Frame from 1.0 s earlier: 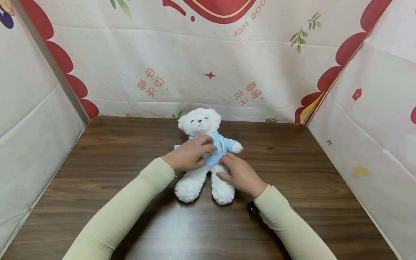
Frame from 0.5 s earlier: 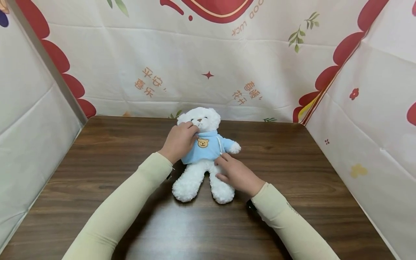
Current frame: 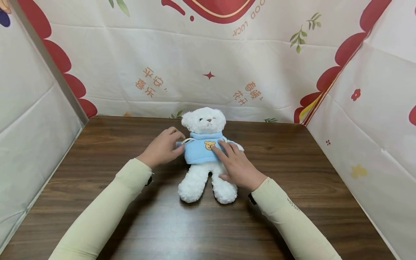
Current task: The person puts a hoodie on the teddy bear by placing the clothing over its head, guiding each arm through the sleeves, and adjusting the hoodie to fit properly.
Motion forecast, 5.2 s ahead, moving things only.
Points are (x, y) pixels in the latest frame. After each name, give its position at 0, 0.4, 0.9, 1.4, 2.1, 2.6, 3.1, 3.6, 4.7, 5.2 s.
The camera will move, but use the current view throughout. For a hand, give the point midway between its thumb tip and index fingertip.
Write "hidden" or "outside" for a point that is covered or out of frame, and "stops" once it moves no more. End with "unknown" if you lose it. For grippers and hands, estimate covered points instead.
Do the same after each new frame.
left hand: (193, 143) (199, 153) (203, 155) (203, 159) (203, 157) (202, 155) (201, 154) (200, 155) (198, 149) (187, 148)
right hand: (222, 162) (222, 157) (220, 155) stops

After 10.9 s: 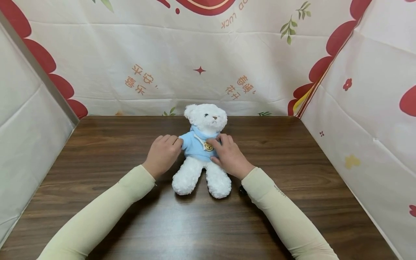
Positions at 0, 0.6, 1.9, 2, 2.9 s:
left hand: (186, 144) (169, 141) (172, 141) (176, 142) (202, 160)

